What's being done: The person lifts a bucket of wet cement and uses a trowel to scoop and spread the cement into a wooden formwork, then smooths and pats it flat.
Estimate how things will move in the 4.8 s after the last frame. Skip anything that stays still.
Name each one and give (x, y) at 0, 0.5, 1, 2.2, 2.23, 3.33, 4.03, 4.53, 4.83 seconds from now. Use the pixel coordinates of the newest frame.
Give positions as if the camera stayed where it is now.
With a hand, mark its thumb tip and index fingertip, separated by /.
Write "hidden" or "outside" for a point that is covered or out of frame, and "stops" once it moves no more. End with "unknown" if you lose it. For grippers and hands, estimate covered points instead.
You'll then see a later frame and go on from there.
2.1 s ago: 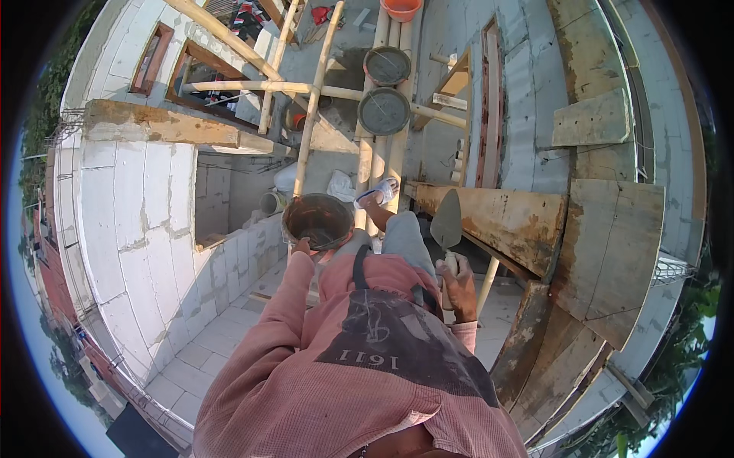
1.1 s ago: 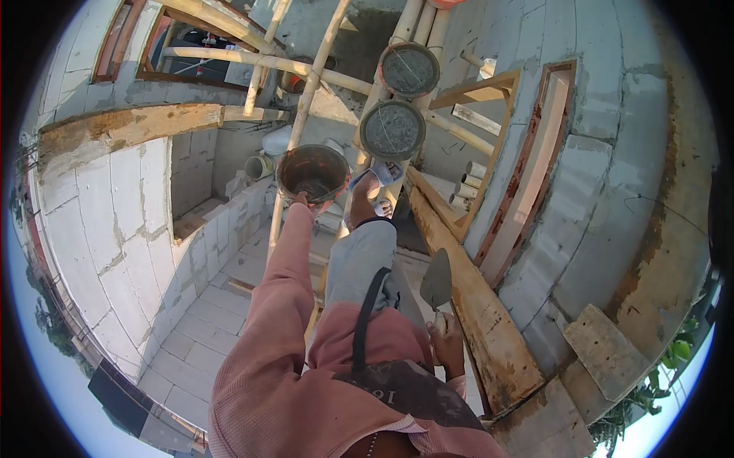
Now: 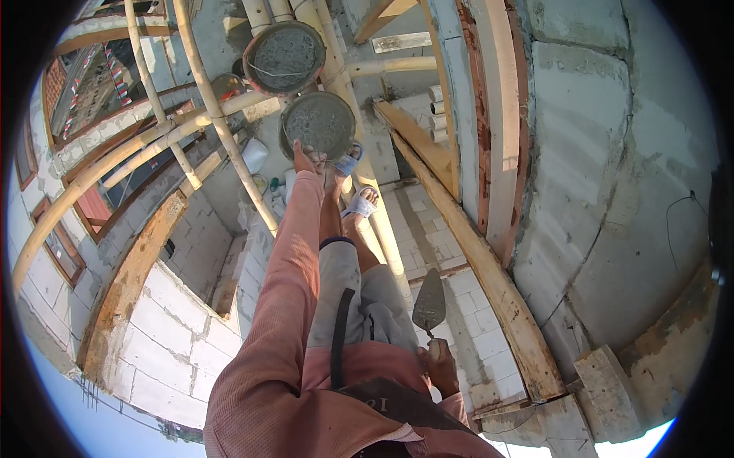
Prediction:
steel trowel with wooden handle: (430, 305) (397, 224) (387, 182) (388, 317) (396, 313) (422, 121) (450, 137) (446, 136) (450, 153)
dark bucket of wet cement: (318, 127) (330, 180) (355, 192) (278, 367) (278, 367) (283, 339) (284, 338) (288, 334) (284, 340)
left hand: (292, 142)/(309, 148) (316, 181)/(328, 196) (392, 214)/(394, 206) (242, 390)/(250, 383) (242, 393)/(250, 386) (247, 359)/(263, 361) (248, 358)/(262, 363) (250, 355)/(264, 360) (250, 361)/(262, 366)
right hand: (422, 350)/(432, 344) (410, 272)/(417, 260) (393, 216)/(394, 208) (448, 308)/(442, 306) (462, 302)/(456, 299) (514, 155)/(505, 135) (543, 164)/(534, 143) (548, 157)/(540, 133) (538, 161)/(529, 145)

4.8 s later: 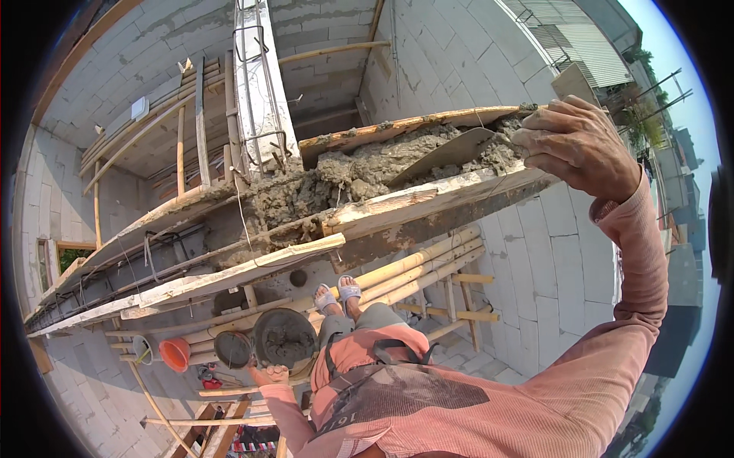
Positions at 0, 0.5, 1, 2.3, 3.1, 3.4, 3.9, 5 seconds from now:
steel trowel with wooden handle: (452, 153) (461, 134) (462, 123) (455, 257) (357, 285) (362, 294) (354, 302) (527, 89)
dark bucket of wet cement: (284, 339) (271, 353) (275, 342) (286, 331) (332, 296) (343, 298) (337, 291) (313, 303)
left hand: (250, 360)/(262, 365) (242, 373)/(254, 376) (246, 361)/(254, 361) (258, 348)/(271, 349) (336, 309)/(339, 304) (361, 307)/(367, 311) (312, 295)/(327, 298) (281, 310)/(287, 316)
right hand: (540, 162)/(531, 146) (543, 148)/(535, 128) (545, 133)/(533, 113) (535, 284)/(529, 256) (374, 300)/(376, 295) (371, 313)/(373, 309) (384, 304)/(379, 297) (585, 122)/(580, 105)

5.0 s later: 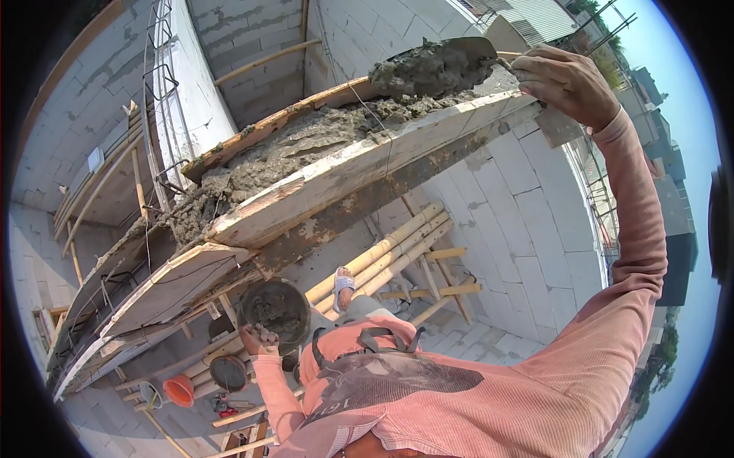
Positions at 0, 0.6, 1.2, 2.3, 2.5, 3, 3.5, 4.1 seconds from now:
steel trowel with wooden handle: (445, 65) (413, 90) (424, 78) (494, 65) (466, 74) (480, 72) (394, 97) (484, 78)
dark bucket of wet cement: (274, 315) (284, 317) (285, 320) (291, 315) stops
left hand: (244, 323)/(250, 328) (254, 329)/(265, 333) (258, 333)/(267, 337) (262, 330)/(270, 335) stops
right hand: (531, 92)/(519, 71) (493, 100)/(481, 80) (496, 101)/(488, 82) (552, 75)/(547, 63) (538, 83)/(529, 66) (549, 74)/(545, 55) (453, 78)/(456, 67) (528, 67)/(543, 69)

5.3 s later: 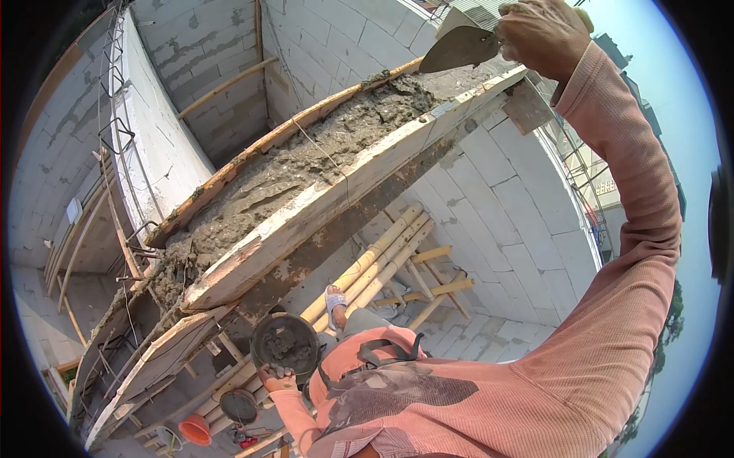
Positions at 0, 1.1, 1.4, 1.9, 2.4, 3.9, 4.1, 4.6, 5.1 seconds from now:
steel trowel with wooden handle: (463, 49) (446, 72) (450, 66) (441, 92) (409, 132) (397, 99) (398, 105) (377, 109) (280, 185)
dark bucket of wet cement: (284, 347) (287, 350) (288, 350) (293, 358) (300, 364) (300, 358) (299, 357) (298, 350) (296, 359)
left hand: (261, 364)/(269, 369) (268, 368)/(276, 373) (269, 371)/(275, 375) (272, 378)/(280, 378) (274, 377)/(280, 379) (273, 373)/(281, 375) (276, 372)/(281, 377) (275, 371)/(281, 370) (271, 377)/(277, 376)
right hand: (514, 46)/(515, 47) (498, 57)/(493, 53) (509, 56)/(504, 51) (506, 67)/(495, 53) (466, 92)/(452, 77) (458, 82)/(446, 68) (455, 80)/(441, 64) (458, 79)/(438, 51) (358, 148)/(341, 123)

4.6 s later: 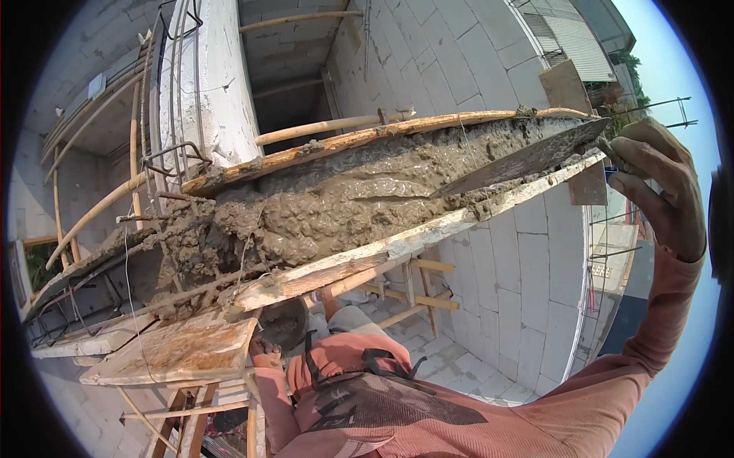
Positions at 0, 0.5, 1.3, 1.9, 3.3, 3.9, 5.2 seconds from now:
steel trowel with wooden handle: (530, 157) (398, 184) (381, 165) (333, 159) (510, 140) (526, 107) (497, 135)
dark bucket of wet cement: (281, 322) (277, 331) (265, 334) (262, 325) (264, 322) (267, 322) (270, 321)
right hand: (616, 186)/(613, 150) (518, 200)/(516, 164) (488, 203)/(487, 169) (462, 211)/(463, 185) (569, 175)/(568, 154) (575, 161)/(577, 140) (558, 161)/(556, 141)

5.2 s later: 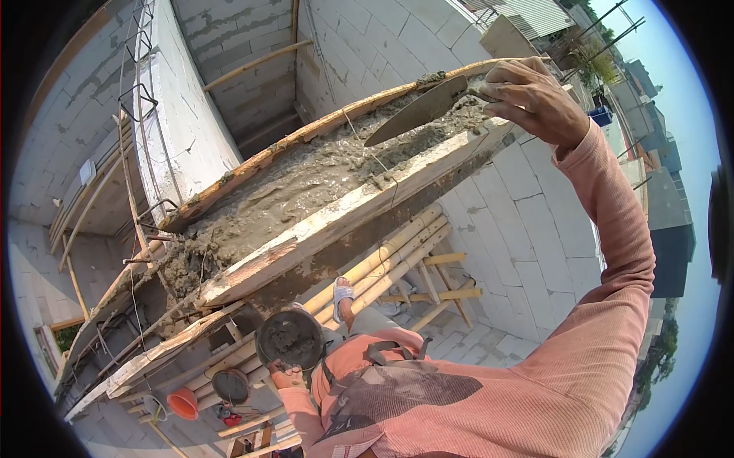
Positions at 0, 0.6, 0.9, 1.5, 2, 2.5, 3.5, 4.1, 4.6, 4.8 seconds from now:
steel trowel with wooden handle: (424, 109) (419, 106) (467, 67) (345, 167) (525, 212) (400, 284) (355, 305) (509, 219) (339, 44) (320, 126)
dark bucket of wet cement: (290, 341) (289, 340) (286, 339) (275, 344) (274, 334) (297, 328) (340, 302) (295, 321) (283, 333) (283, 336)
left hand: (272, 360)/(276, 363) (271, 358)/(276, 360) (268, 355)/(272, 358) (261, 347)/(265, 355) (263, 330)/(265, 339) (292, 323)/(297, 331) (337, 306)/(340, 314) (300, 316)/(303, 323) (271, 333)/(279, 338) (273, 334)/(280, 339)
right hand: (494, 111)/(487, 93) (492, 117)/(486, 93) (568, 92)/(569, 67) (460, 175)/(457, 168) (632, 336)/(666, 300) (344, 345)/(354, 340) (389, 327)/(388, 321) (597, 288)/(575, 268) (497, 137)/(492, 85) (471, 146)/(461, 99)

